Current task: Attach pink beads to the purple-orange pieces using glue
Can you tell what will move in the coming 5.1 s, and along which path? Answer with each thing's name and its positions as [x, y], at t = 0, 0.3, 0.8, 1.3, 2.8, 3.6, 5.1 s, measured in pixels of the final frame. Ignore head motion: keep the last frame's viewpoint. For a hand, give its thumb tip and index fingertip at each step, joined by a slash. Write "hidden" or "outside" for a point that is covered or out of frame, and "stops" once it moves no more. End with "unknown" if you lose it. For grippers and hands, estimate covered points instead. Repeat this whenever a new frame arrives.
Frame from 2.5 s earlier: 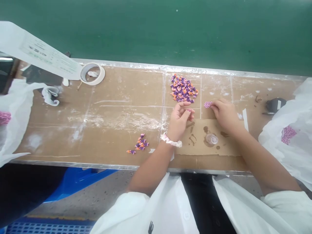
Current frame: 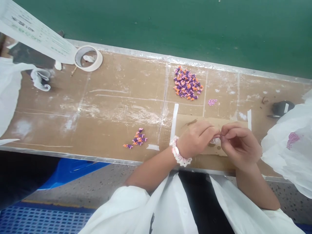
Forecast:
thin applicator stick: hidden hidden [222, 136] hidden [228, 121] [233, 127] [235, 138]
left hand: [219, 135]/[218, 137] [218, 135]/[216, 137] [220, 136]/[218, 139] [218, 138]/[217, 141] [187, 132]/[185, 134] [209, 127]/[202, 130] [234, 140]/[231, 142]
right hand: [221, 138]/[227, 141] [221, 137]/[228, 136] [224, 136]/[232, 136] [224, 140]/[229, 144] [229, 125]/[231, 125] [233, 131]/[237, 130] [234, 139]/[238, 143]

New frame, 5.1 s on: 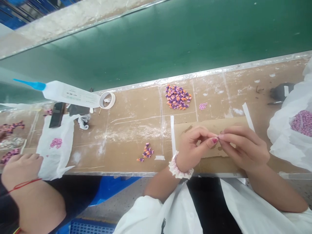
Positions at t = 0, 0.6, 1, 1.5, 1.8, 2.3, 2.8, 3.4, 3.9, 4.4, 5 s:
thin applicator stick: [218, 136] [217, 136] [217, 134] [216, 133] [216, 132] [214, 139] [216, 139] [214, 138] [190, 153] [196, 153] [196, 152]
left hand: [217, 139]/[217, 141] [215, 137]/[217, 140] [213, 136]/[215, 138] [213, 137]/[215, 139] [195, 135]/[202, 133] [164, 148]/[172, 146] [137, 145]/[144, 141] [151, 142]/[152, 144] [197, 158]/[192, 153] [193, 148]/[188, 154] [195, 148]/[190, 153]
right hand: [220, 138]/[219, 142] [218, 138]/[222, 140] [220, 139]/[224, 143] [219, 137]/[222, 140] [220, 133]/[221, 132] [219, 141]/[216, 138] [219, 141]/[219, 137] [217, 140]/[219, 137] [191, 153]/[197, 154] [201, 158]/[197, 162] [200, 154]/[197, 157]

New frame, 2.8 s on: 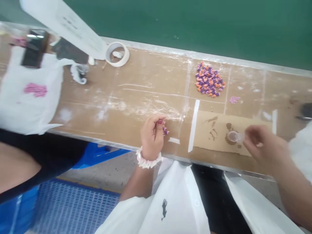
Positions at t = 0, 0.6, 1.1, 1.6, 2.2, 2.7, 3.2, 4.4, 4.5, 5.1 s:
purple-orange piece: hidden hidden [224, 140] [231, 144] [232, 142] [237, 142] hidden hidden hidden hidden
thin applicator stick: [241, 136] [242, 135] [235, 145] [238, 146] [235, 144] [239, 145] hidden hidden hidden [256, 137]
left hand: [159, 121]/[165, 118] [166, 121]/[166, 124] [239, 150]/[225, 144] [244, 140]/[221, 144] [245, 141]/[223, 144] [250, 144]/[227, 145] [223, 82]/[211, 73] [264, 142]/[249, 143] [263, 143]/[249, 144] [261, 136]/[247, 141]
right hand: [244, 138]/[246, 135] [245, 138]/[248, 135] [236, 144]/[245, 148] [238, 151]/[246, 155] [237, 148]/[239, 150] [239, 148]/[244, 153] [238, 104]/[233, 103] [258, 140]/[257, 143] [258, 141]/[257, 143] [252, 139]/[259, 137]

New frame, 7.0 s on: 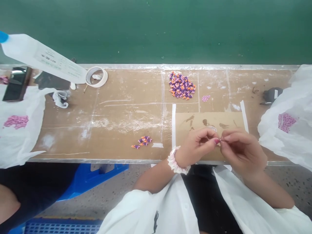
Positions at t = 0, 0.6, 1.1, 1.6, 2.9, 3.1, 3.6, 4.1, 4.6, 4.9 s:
purple-orange piece: hidden hidden hidden hidden [202, 137] [206, 136] [208, 141] [211, 142] stops
thin applicator stick: hidden hidden [214, 129] [213, 129] [208, 138] [212, 139] [212, 142] [214, 142] hidden hidden
left hand: [219, 140]/[217, 145] [216, 140]/[216, 141] [183, 128]/[186, 129] [152, 120]/[156, 119] [209, 140]/[204, 139] [211, 135]/[206, 139] [213, 137]/[205, 137] [214, 139]/[207, 139] [214, 141]/[207, 141] [215, 139]/[208, 140]
right hand: [222, 143]/[225, 142] [221, 138]/[226, 138] [219, 132]/[217, 131] [218, 132]/[213, 131] [211, 139]/[218, 137] [215, 139]/[223, 134] [214, 144]/[219, 140] [216, 145]/[216, 145] [216, 147]/[216, 148] [215, 146]/[213, 147]

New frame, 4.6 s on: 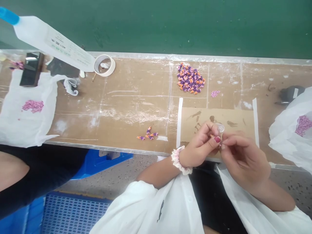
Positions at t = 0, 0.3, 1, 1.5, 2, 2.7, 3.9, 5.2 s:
left hand: [223, 139]/[214, 138] [225, 137]/[215, 137] [202, 98]/[200, 91] [210, 119]/[208, 118] [230, 132]/[229, 137] [238, 144]/[228, 146] [226, 142]/[224, 144] [226, 139]/[223, 140]
right hand: [224, 145]/[225, 146] [222, 144]/[222, 145] [220, 97]/[216, 99] [218, 94]/[218, 98] [232, 129]/[231, 133] [232, 143]/[234, 145] [230, 144]/[236, 148] [227, 139]/[232, 139]

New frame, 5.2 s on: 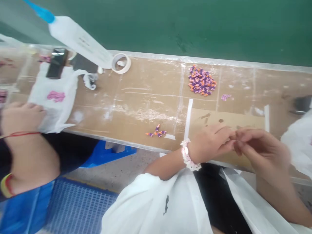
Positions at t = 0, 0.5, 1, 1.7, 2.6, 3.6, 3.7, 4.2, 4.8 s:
purple-orange piece: hidden hidden hidden hidden [219, 132] [227, 141] [227, 141] [229, 144] [228, 135]
thin applicator stick: hidden [255, 132] [243, 131] [228, 130] [233, 135] [230, 144] [230, 143] [232, 141] [233, 138]
left hand: [236, 142]/[231, 144] [160, 133]/[163, 130] [169, 128]/[167, 131] [180, 127]/[178, 130] [226, 133]/[216, 132] [231, 139]/[222, 140] [231, 139]/[221, 140] [231, 141]/[222, 142] [229, 131]/[221, 132]
right hand: [237, 143]/[242, 144] [247, 139]/[261, 136] [246, 136]/[250, 136] [233, 134]/[225, 128] [235, 138]/[238, 140] [233, 145]/[234, 150] [234, 145]/[234, 149] [236, 147]/[234, 155] [237, 141]/[236, 143]

